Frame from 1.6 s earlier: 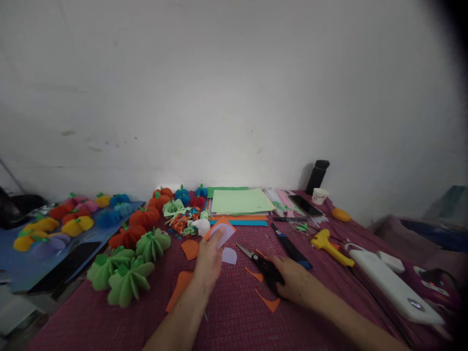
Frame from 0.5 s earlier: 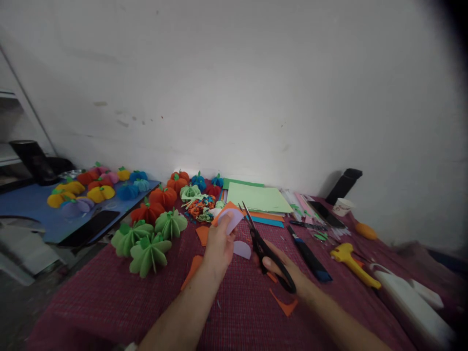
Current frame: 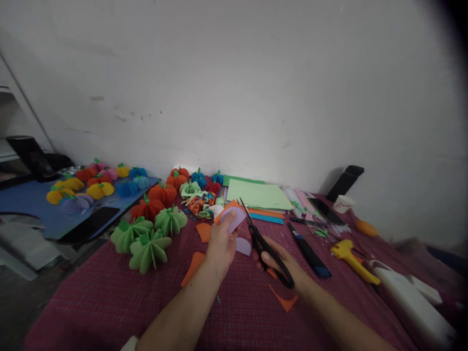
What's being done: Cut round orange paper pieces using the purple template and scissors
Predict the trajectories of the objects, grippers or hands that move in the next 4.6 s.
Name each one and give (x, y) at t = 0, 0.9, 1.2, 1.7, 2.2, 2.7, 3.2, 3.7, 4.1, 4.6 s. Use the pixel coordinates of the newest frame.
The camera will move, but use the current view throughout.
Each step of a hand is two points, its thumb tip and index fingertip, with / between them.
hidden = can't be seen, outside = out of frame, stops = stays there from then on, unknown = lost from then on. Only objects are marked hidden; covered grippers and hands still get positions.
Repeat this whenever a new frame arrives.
black-handled scissors: (260, 244) (262, 244) (264, 244) (272, 247) (275, 250) (273, 249) (277, 250) stops
round purple paper template: (234, 217) (235, 218) (237, 218) (240, 222) (246, 226) (247, 228) (248, 229) (251, 231) stops
orange paper piece: (230, 207) (231, 207) (232, 208) (235, 211) (241, 215) (241, 217) (242, 219) stops
left hand: (235, 212)/(233, 211) (237, 213)/(233, 212) (239, 214)/(236, 213) (244, 217)/(239, 216) (249, 221)/(246, 219) (250, 222)/(247, 221) (252, 224)/(248, 222) (255, 226)/(252, 225) stops
right hand: (261, 254)/(252, 243) (263, 254)/(256, 251) (266, 256)/(261, 255) (273, 258)/(262, 249) (278, 262)/(265, 249) (273, 259)/(263, 246) (278, 261)/(264, 247) (282, 264)/(269, 247) stops

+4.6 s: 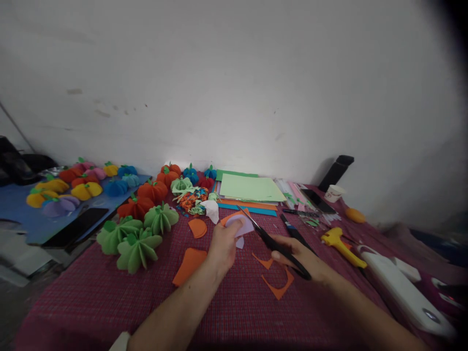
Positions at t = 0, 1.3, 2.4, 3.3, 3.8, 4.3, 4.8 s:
black-handled scissors: (271, 243) (283, 247) (284, 248) (294, 245) (298, 244) (303, 243) (305, 245)
round purple paper template: (241, 225) (250, 233) (253, 236) (256, 240) (257, 243) (260, 247) (260, 251)
orange paper piece: (234, 215) (242, 222) (244, 225) (245, 228) (247, 230) (251, 233) (253, 237)
left hand: (246, 220)/(243, 219) (256, 230)/(257, 227) (259, 233)/(258, 233) (265, 237)/(266, 234) (266, 241)/(265, 239) (268, 247)/(268, 244) (269, 250)/(269, 248)
right hand: (271, 254)/(258, 240) (289, 259)/(272, 246) (292, 261)/(281, 260) (300, 258)/(282, 250) unknown

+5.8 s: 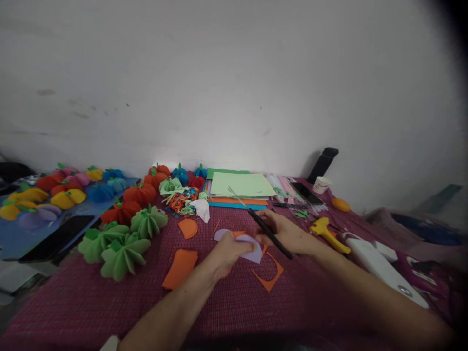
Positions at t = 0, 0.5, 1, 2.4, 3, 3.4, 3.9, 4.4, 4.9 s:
black-handled scissors: (261, 223) (252, 230) (259, 224) (252, 217) (271, 254) (258, 248) (251, 246) stops
round purple paper template: (250, 248) (252, 252) (251, 242) (230, 220) (225, 221) stops
orange paper piece: (241, 235) (242, 238) (245, 230) (232, 211) (225, 207) stops
left hand: (257, 248)/(254, 248) (256, 251)/(258, 252) (260, 245)/(258, 241) (239, 218)/(237, 218) (231, 214)/(227, 214) (232, 215)/(228, 216) stops
right hand: (256, 242)/(255, 223) (253, 245)/(245, 229) (255, 238)/(251, 222) (241, 223)/(246, 210) (275, 274)/(265, 268) (255, 261)/(248, 253) (245, 257)/(245, 253) stops

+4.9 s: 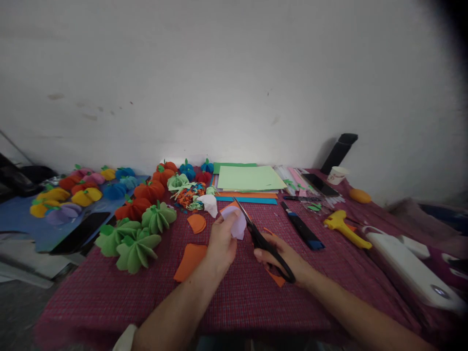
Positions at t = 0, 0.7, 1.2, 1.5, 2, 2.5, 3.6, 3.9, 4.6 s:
black-handled scissors: (259, 240) (262, 240) (270, 240) (275, 241) (285, 241) (288, 245) (288, 242) (290, 241) (285, 244)
round purple paper template: (234, 217) (235, 220) (237, 221) (240, 222) (244, 227) (248, 231) (251, 234) stops
orange paper piece: (233, 204) (234, 205) (238, 207) (241, 208) (245, 212) (253, 216) hidden hidden hidden
left hand: (241, 212)/(238, 212) (243, 213)/(239, 213) (245, 215)/(241, 215) (248, 217)/(245, 217) (253, 221)/(250, 219) (259, 226)/(256, 226) (263, 230)/(260, 230) stops
right hand: (253, 253)/(256, 249) (258, 252)/(257, 250) (266, 253)/(262, 251) (272, 255)/(270, 256) (285, 256)/(289, 260) (291, 262)/(284, 258) (289, 258)/(289, 259) (294, 257)/(295, 261) (288, 260)/(286, 258)

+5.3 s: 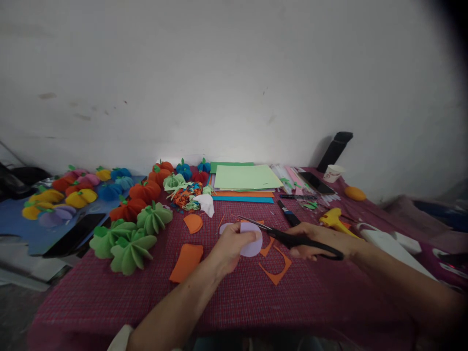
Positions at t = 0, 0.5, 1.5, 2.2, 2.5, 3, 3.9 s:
black-handled scissors: (287, 239) (297, 238) (298, 237) (255, 219) (256, 230) (266, 230) (266, 230)
round purple paper template: (251, 239) (253, 243) (253, 244) (227, 217) (227, 217) (239, 220) (249, 211)
left hand: (263, 235)/(258, 235) (267, 242)/(263, 242) (267, 244)/(263, 243) (230, 208)/(226, 207) (232, 208)/(228, 207) (244, 213)/(240, 213) (247, 217)/(243, 218)
right hand: (292, 255)/(296, 257) (302, 256)/(301, 255) (304, 252)/(313, 251) (258, 224)/(254, 211) (266, 237)/(255, 223) (252, 230)/(246, 231) (263, 216)/(258, 221)

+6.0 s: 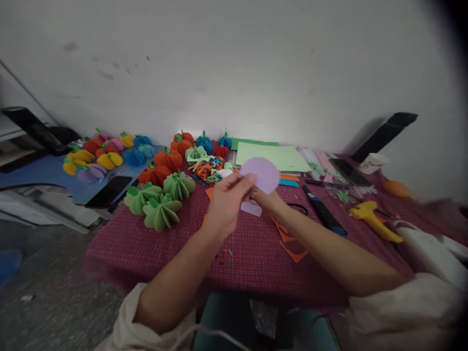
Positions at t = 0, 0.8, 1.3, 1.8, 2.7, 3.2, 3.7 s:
round purple paper template: (260, 175) (208, 188) (247, 210) (256, 211) (277, 190) (272, 190) (271, 191)
orange paper piece: (250, 197) (218, 198) stops
orange paper rectangle: (205, 221) (205, 221) (205, 221) (211, 228) (269, 178) stops
left hand: (254, 179)/(253, 185) (205, 191)/(203, 199) (219, 223)/(212, 209) (214, 235)/(203, 223) (270, 189)/(260, 188) (270, 192)/(272, 192) (268, 190)/(266, 201)

